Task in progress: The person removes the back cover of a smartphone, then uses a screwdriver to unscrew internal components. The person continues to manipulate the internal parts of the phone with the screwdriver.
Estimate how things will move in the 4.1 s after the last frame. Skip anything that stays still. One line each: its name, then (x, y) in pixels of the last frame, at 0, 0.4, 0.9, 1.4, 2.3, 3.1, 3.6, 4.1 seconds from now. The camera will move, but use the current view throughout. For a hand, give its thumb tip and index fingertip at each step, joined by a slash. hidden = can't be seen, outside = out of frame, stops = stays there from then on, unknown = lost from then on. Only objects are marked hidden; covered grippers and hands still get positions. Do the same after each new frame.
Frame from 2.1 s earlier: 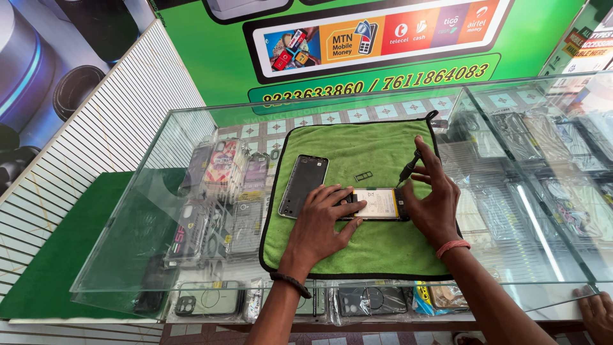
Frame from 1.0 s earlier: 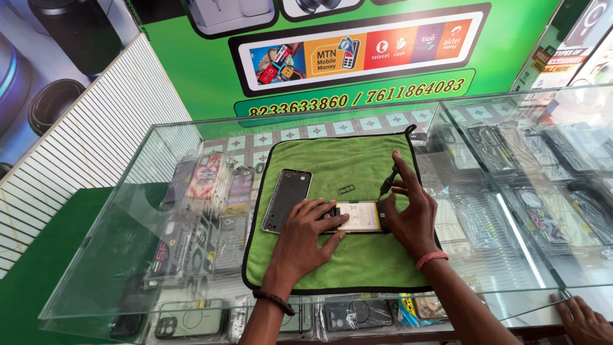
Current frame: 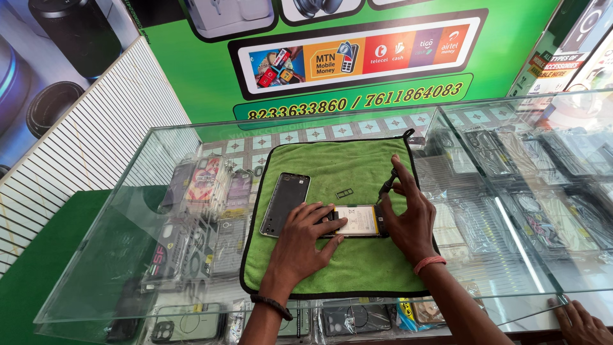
small black precision screwdriver: (387, 187) (386, 186) (387, 186) (395, 183) (380, 187) (395, 185) (402, 186) (397, 189)
left hand: (341, 239)/(344, 222) (341, 238)/(344, 221) (340, 237)/(344, 221) (340, 238)/(343, 222) (356, 214)/(352, 208) (323, 200)/(321, 195) (350, 237)/(342, 209) (351, 239)/(341, 213)
right hand: (384, 197)/(396, 159) (384, 191)/(395, 157) (393, 200)/(395, 158) (387, 190)/(411, 157) (376, 193)/(390, 165) (389, 189)/(408, 160) (396, 188)/(414, 160) (388, 191)/(405, 161)

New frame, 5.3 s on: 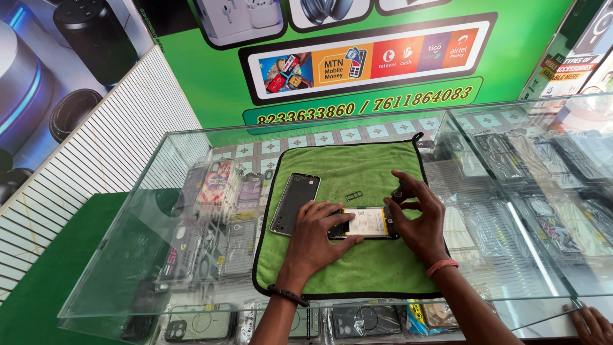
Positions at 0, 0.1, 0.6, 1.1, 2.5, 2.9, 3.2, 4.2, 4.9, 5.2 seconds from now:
right hand: (387, 201)/(394, 171) (387, 202)/(392, 172) (381, 206)/(382, 181) (390, 204)/(390, 175) (391, 211)/(394, 175) (392, 209)/(398, 174) stops

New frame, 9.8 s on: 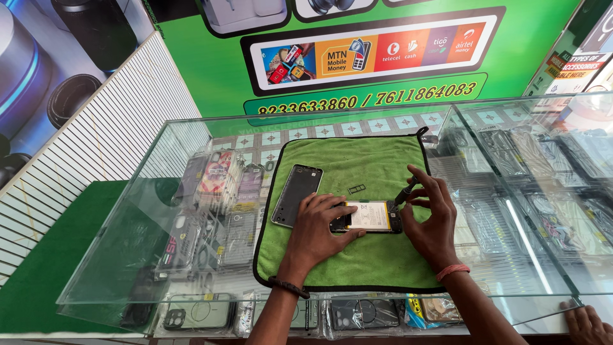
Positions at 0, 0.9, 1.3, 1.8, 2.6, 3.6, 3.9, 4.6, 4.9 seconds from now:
small black precision screwdriver: (403, 194) (405, 191) (406, 192) (403, 194) (407, 192) (406, 192) (407, 191) (414, 186) (399, 195)
right hand: (406, 203)/(410, 165) (398, 202)/(410, 166) (397, 203)/(411, 167) (410, 204)/(409, 165) (399, 204)/(412, 166) (401, 204)/(412, 166) (406, 204)/(415, 164) (405, 195)/(424, 163) (399, 198)/(409, 168)

